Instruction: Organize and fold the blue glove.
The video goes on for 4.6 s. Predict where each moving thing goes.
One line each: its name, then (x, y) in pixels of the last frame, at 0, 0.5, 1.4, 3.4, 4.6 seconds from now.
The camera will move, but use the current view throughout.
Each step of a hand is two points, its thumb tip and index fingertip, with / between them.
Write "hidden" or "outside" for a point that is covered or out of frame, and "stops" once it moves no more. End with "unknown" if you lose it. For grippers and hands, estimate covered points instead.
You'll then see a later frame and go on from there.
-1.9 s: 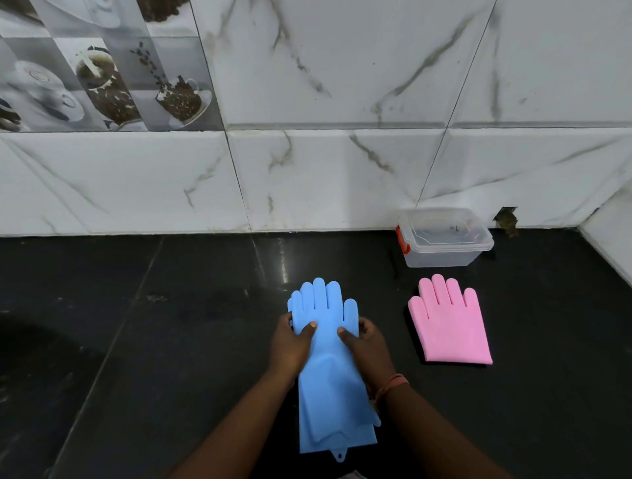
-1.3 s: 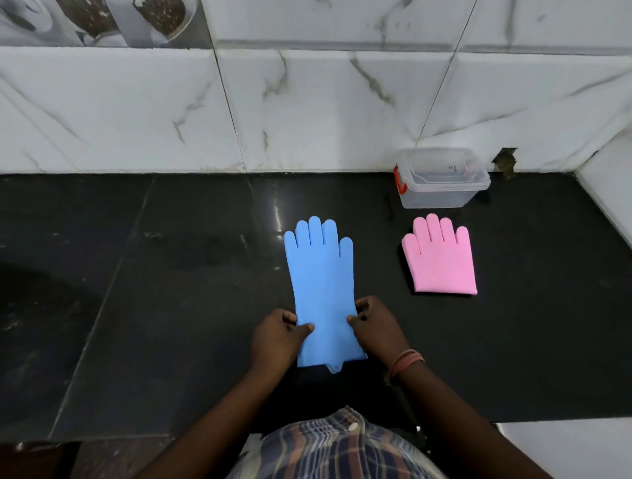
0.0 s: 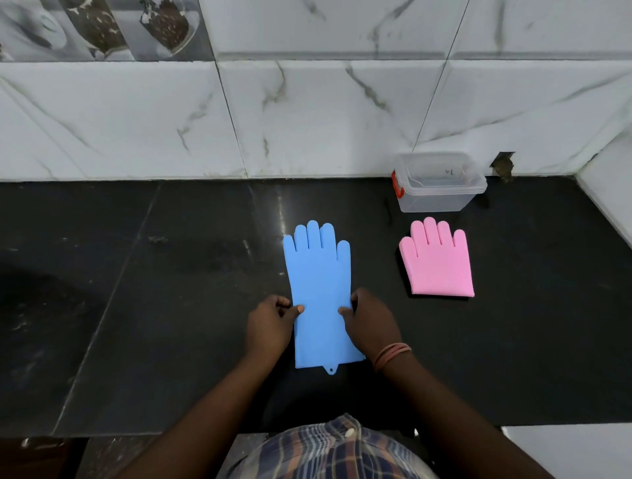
blue rubber gloves: (321, 293) (321, 290) (320, 292) (323, 283) (333, 289)
left hand: (301, 305)/(291, 309) (292, 254)/(287, 260) (290, 247)/(293, 259) (264, 275)/(260, 280) (335, 261)/(340, 252)
right hand: (342, 307)/(352, 308) (345, 257)/(345, 256) (339, 241)/(338, 243) (361, 267)/(374, 273) (395, 270)/(402, 271)

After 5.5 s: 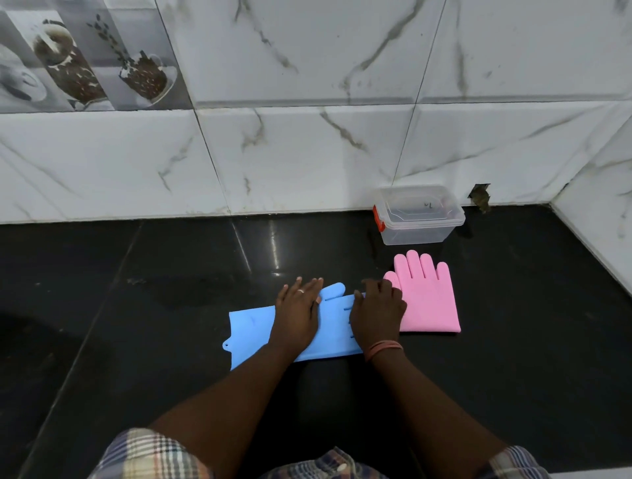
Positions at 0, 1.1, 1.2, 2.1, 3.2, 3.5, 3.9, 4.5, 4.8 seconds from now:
blue rubber gloves: (322, 332) (285, 331) (326, 324) (349, 319) (333, 311) (334, 314) (342, 316) (331, 303) (334, 321)
left hand: (315, 296)/(319, 280) (256, 336)/(227, 328) (255, 334)/(225, 332) (307, 301)/(302, 304) (339, 314)/(294, 298) (321, 322)/(307, 319) (325, 301)/(322, 313) (341, 326)/(343, 323) (311, 317)/(309, 304)
right hand: (358, 294)/(364, 285) (297, 316)/(301, 283) (288, 323)/(293, 285) (300, 300)/(291, 308) (351, 314)/(351, 299) (353, 308)/(359, 297) (352, 310)/(358, 318) (352, 301)/(356, 306) (352, 314)/(358, 304)

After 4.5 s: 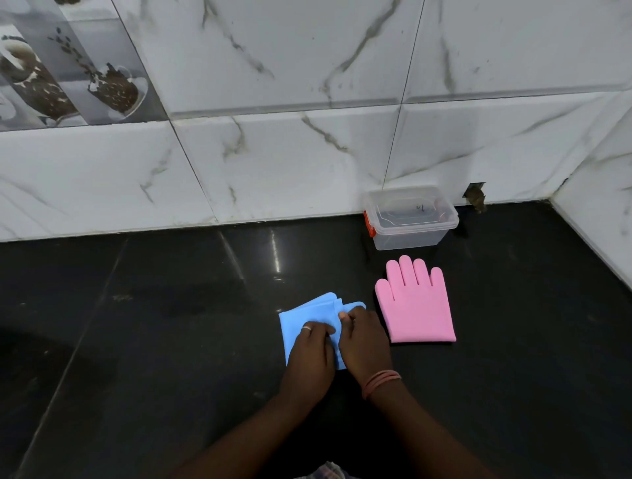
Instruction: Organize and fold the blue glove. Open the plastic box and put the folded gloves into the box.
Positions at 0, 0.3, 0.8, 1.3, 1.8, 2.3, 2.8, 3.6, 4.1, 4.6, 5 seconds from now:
blue rubber gloves: (321, 315) (323, 334) (325, 337) (309, 278) (303, 342) (307, 335) (312, 336) (333, 301) stops
clear plastic box with red latches: (410, 228) (410, 228) (410, 228) (410, 228) (410, 228) (410, 228) (410, 228) (413, 225) (331, 231) (256, 349) (243, 354)
clear plastic lid: (412, 208) (412, 208) (412, 208) (412, 208) (412, 208) (412, 208) (412, 208) (412, 207) (330, 220) (259, 342) (239, 348)
left hand: (330, 341)/(333, 336) (299, 332)/(297, 318) (323, 324)/(321, 317) (338, 329)/(331, 320) (282, 309)/(292, 316) (289, 309)/(289, 311) (299, 325)/(297, 322) (311, 284)/(311, 287) (255, 278)/(259, 278) (194, 317)/(221, 326) (188, 325)/(218, 330)
right hand: (341, 314)/(346, 318) (342, 326)/(348, 316) (347, 324)/(348, 311) (328, 280)/(320, 282) (399, 276)/(402, 275) (322, 313)/(335, 312) (331, 311)/(339, 309) (391, 223)/(407, 243) (345, 244)/(344, 252) (273, 297)/(268, 300) (217, 405)/(216, 308)

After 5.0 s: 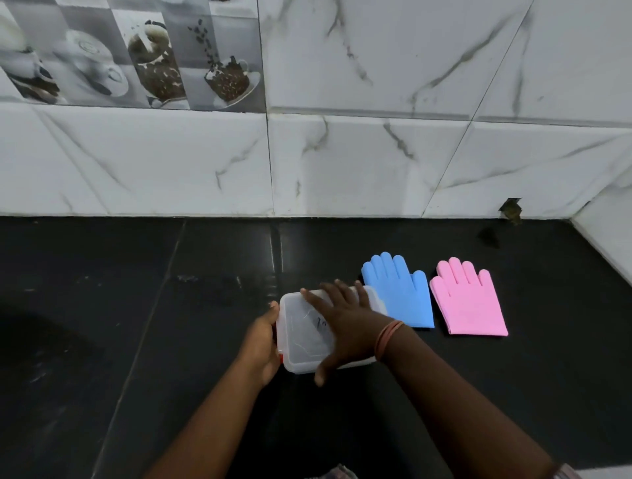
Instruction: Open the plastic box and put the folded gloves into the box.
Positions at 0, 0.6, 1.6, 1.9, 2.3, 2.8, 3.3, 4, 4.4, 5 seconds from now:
blue rubber gloves: (400, 294) (400, 294) (400, 294) (399, 294) (401, 295) (396, 253) (360, 300) (351, 348) (342, 351) (336, 355)
clear plastic box with red latches: (326, 334) (329, 339) (334, 344) (333, 355) stops
clear plastic lid: (326, 327) (336, 290) (292, 265) stops
left hand: (275, 304)/(298, 311) (273, 309)/(297, 318) (300, 297)/(306, 299) (344, 284)/(345, 284) (374, 314)/(373, 307) (361, 267)/(361, 277) (328, 288)/(348, 285) (317, 328)/(319, 325) (301, 331)/(292, 312) (301, 336)/(298, 305)
right hand: (318, 376)/(305, 289) (329, 317)/(330, 258) (345, 253)/(349, 258) (393, 290)/(406, 273) (396, 294)/(402, 275) (385, 245)/(384, 230) (380, 275)/(374, 275) (372, 337)/(382, 310) (352, 343)/(367, 315) (341, 366)/(333, 323)

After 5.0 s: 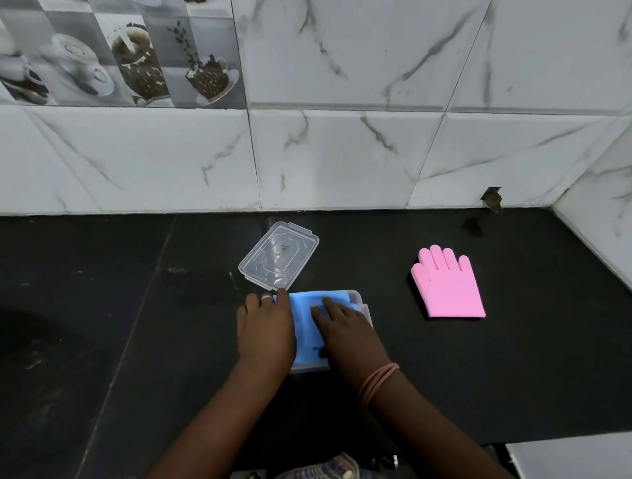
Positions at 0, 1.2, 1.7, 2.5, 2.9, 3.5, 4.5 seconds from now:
blue rubber gloves: (309, 330) (310, 332) (308, 333) (369, 300) stops
pink rubber gloves: (448, 286) (448, 286) (448, 286) (448, 286) (453, 282) (459, 234) (357, 284)
left hand: (282, 318)/(280, 290) (291, 337)/(291, 311) (285, 335)/(284, 320) (346, 276)/(344, 284) (426, 279)/(435, 282) (401, 240)/(396, 256) (303, 255)/(323, 267)
right hand: (321, 346)/(313, 306) (333, 320)/(327, 315) unknown

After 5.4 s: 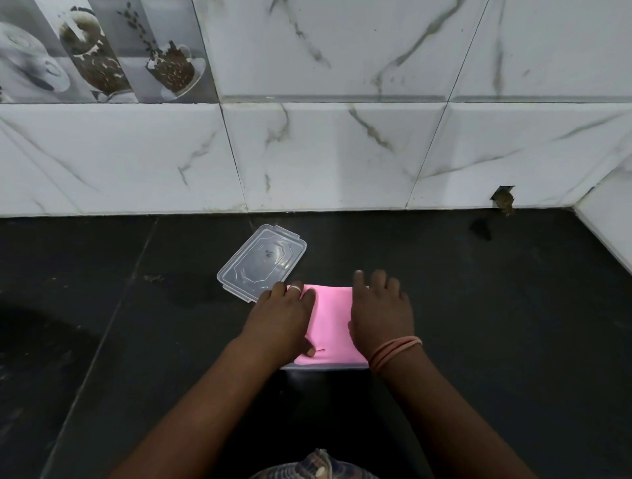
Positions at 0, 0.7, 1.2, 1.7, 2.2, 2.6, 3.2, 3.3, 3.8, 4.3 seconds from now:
left hand: (310, 346)/(309, 290) (316, 324)/(315, 288) (296, 310)/(306, 303) (322, 338)/(318, 298) (299, 318)/(308, 295) (283, 323)/(293, 319) (294, 303)/(301, 303) (290, 304)/(295, 302) (307, 308)/(306, 306) (311, 333)/(317, 307)
right hand: (359, 304)/(361, 273) (354, 316)/(340, 301) (351, 318)/(348, 311) (333, 330)/(335, 311) (329, 327)/(334, 303) (329, 337)/(319, 315) (329, 334)/(320, 321) (320, 337)/(311, 323) (322, 342)/(314, 329) (345, 341)/(342, 317)

